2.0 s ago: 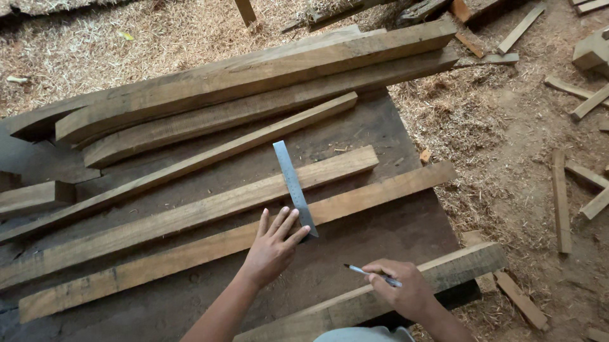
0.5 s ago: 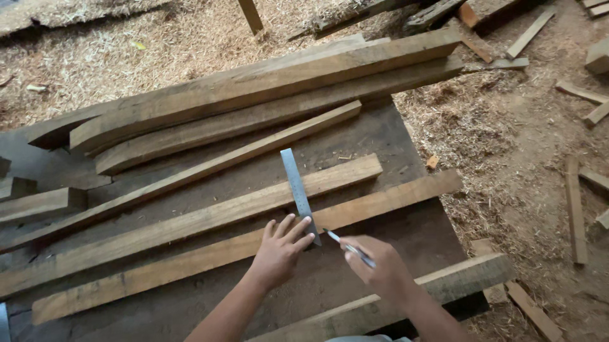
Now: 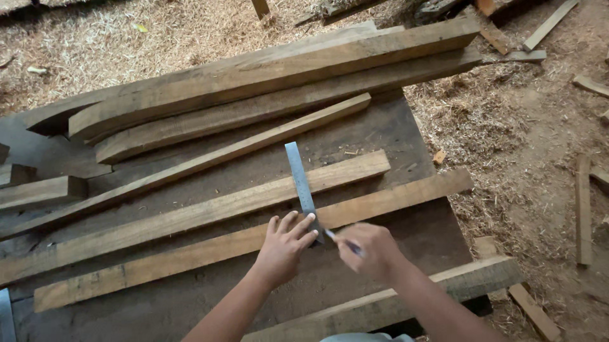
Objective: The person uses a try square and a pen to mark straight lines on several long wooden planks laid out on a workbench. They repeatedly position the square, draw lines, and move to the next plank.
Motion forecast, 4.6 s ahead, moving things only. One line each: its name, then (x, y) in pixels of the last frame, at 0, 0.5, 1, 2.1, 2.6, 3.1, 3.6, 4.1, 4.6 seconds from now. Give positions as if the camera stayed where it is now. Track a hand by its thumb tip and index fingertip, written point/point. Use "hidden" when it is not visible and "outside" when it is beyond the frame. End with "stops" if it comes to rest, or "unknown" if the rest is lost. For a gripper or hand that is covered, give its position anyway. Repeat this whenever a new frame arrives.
steel try square with black handle: (304, 195) (305, 196) (307, 195) (411, 321) (401, 315) (362, 320) (305, 318) (308, 339) (304, 339)
light blue ballpoint pen: (344, 242) (347, 256) (357, 265) outside outside outside outside outside outside
pale curved wooden plank: (309, 327) (309, 327) (309, 327) (309, 327) (280, 332) outside outside outside outside
left hand: (292, 255)/(314, 233) (291, 258)/(312, 235) (292, 253)/(314, 233) outside outside/(285, 332) outside/(292, 338) outside outside outside
right hand: (340, 243)/(338, 238) (340, 257)/(336, 253) (353, 266)/(350, 263) outside outside outside outside outside outside

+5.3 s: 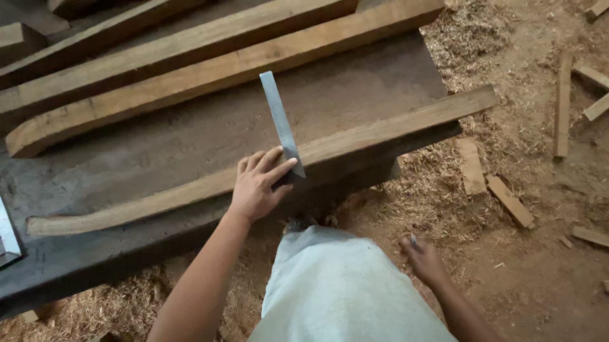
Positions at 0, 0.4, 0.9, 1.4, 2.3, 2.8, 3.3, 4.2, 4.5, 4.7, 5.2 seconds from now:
steel try square with black handle: (285, 131) (283, 134) (282, 136) (288, 138) (316, 129) (315, 129) stops
light blue ballpoint pen: (416, 244) (337, 182) (328, 183) (362, 206) (387, 246) (385, 242) (380, 239) (378, 238) (376, 235) stops
left hand: (289, 189)/(294, 162) (286, 192)/(293, 165) (284, 194)/(291, 165) (279, 190)/(297, 165) (314, 186)/(328, 165) (310, 184)/(328, 163) (313, 185)/(327, 162) (310, 185)/(327, 162) (317, 187)/(326, 164) (319, 186)/(328, 164) (311, 184)/(326, 164)
right hand: (405, 240)/(402, 249) (328, 182)/(324, 175) (316, 172)/(313, 172) (354, 205)/(349, 204) (381, 245)/(376, 240) (378, 242)/(374, 237) (373, 237)/(368, 234) (373, 236)/(369, 232) (371, 233)/(367, 229) stops

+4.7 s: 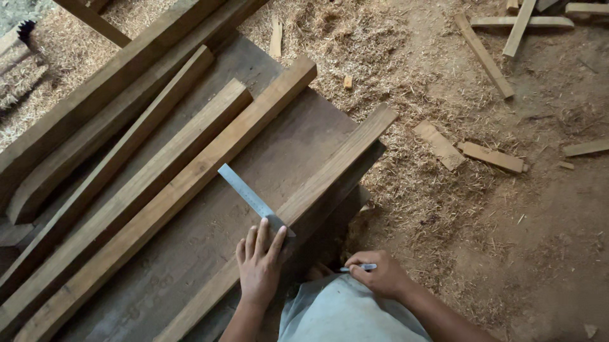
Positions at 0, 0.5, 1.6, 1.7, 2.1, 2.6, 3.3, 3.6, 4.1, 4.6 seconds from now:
steel try square with black handle: (259, 205) (258, 206) (257, 205) (258, 206) (256, 208) (257, 210) (255, 209) (251, 210) (310, 217) (350, 209)
light blue ballpoint pen: (359, 268) (359, 268) (354, 270) (350, 266) (307, 232) (309, 237) (299, 231) (352, 245) (359, 227) (383, 242)
orange-toned curved wooden plank: (171, 196) (171, 196) (171, 196) (171, 196) (171, 196) (171, 196) (171, 196) (171, 196) (171, 196) (143, 213)
left hand: (285, 250)/(282, 227) (278, 251)/(281, 227) (281, 252)/(280, 227) (284, 251)/(280, 228) (277, 261)/(281, 232) (278, 260)/(281, 236) (271, 261)/(277, 233) (271, 255)/(273, 234) (308, 276)/(310, 237) (174, 226)/(151, 201)
right hand: (352, 270)/(349, 266) (353, 269)/(350, 265) (347, 272)/(345, 268) (342, 269)/(338, 263) (300, 234)/(297, 229) (298, 234)/(300, 234) (287, 234)/(285, 230) (337, 244)/(349, 253) (349, 234)/(347, 238) (355, 231)/(358, 235)

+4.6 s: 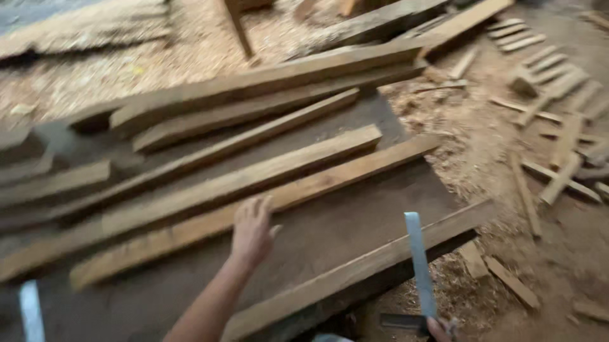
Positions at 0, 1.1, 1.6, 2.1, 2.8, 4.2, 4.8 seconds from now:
steel try square with black handle: (422, 280) (377, 210) (297, 221) (309, 250) (292, 236) (290, 235) (293, 239)
light blue ballpoint pen: (451, 329) (407, 242) (432, 250) (397, 260) (360, 270) (335, 242) (331, 266)
orange-toned curved wooden plank: (262, 204) (260, 242) stops
left hand: (276, 228)/(270, 196) (332, 270)/(332, 223) (244, 210)/(251, 219) (279, 221)/(281, 215) (269, 235)/(267, 227) stops
right hand: (424, 304)/(421, 309) (387, 243)/(381, 254) (411, 244)/(400, 246) (377, 253)/(373, 254) (384, 259)/(354, 267) (346, 241)/(337, 242) (333, 272)/(329, 264)

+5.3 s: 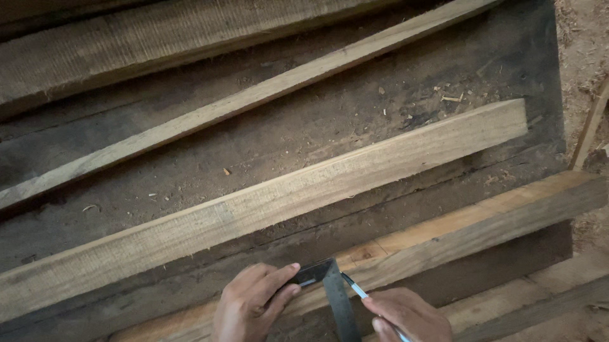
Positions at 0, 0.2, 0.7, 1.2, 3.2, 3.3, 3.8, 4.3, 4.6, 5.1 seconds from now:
steel try square with black handle: (341, 306) (341, 306) (361, 318) (399, 312) outside outside outside stops
light blue ballpoint pen: (376, 308) (372, 324) (428, 324) (464, 330) hidden hidden outside outside outside outside
pale curved wooden plank: (481, 312) (481, 312) (481, 312) (481, 312) (481, 312) (481, 312) outside outside outside outside
left hand: (296, 287)/(293, 266) (298, 287)/(293, 265) (316, 297)/(310, 274) (351, 290)/(345, 266) outside outside outside outside outside outside
right hand: (374, 315)/(369, 302) (377, 332)/(374, 325) (426, 327)/(424, 313) (462, 325)/(450, 310) unknown

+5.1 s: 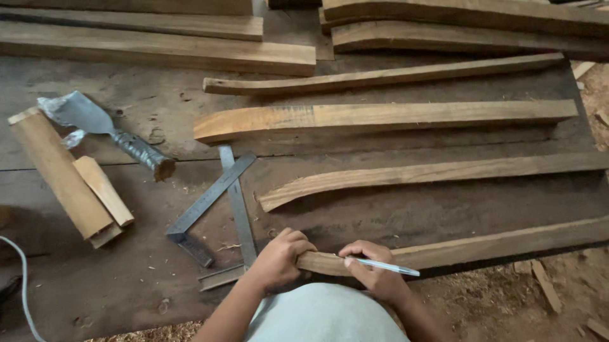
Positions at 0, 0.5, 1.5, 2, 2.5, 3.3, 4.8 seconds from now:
light blue ballpoint pen: (383, 265) (375, 246) (371, 247) (371, 248) (390, 258) (370, 277) (347, 267)
left hand: (306, 274)/(313, 253) (307, 270)/(312, 246) (307, 271)/(314, 246) (307, 272)/(315, 246) (309, 270)/(316, 248) (304, 271)/(315, 244) (305, 264)/(316, 239)
right hand: (350, 259)/(345, 254) (347, 252)/(346, 257) (344, 253)/(342, 258) (345, 252)/(343, 258) (356, 250)/(355, 248) (350, 263)/(353, 259) (333, 257)/(339, 254)

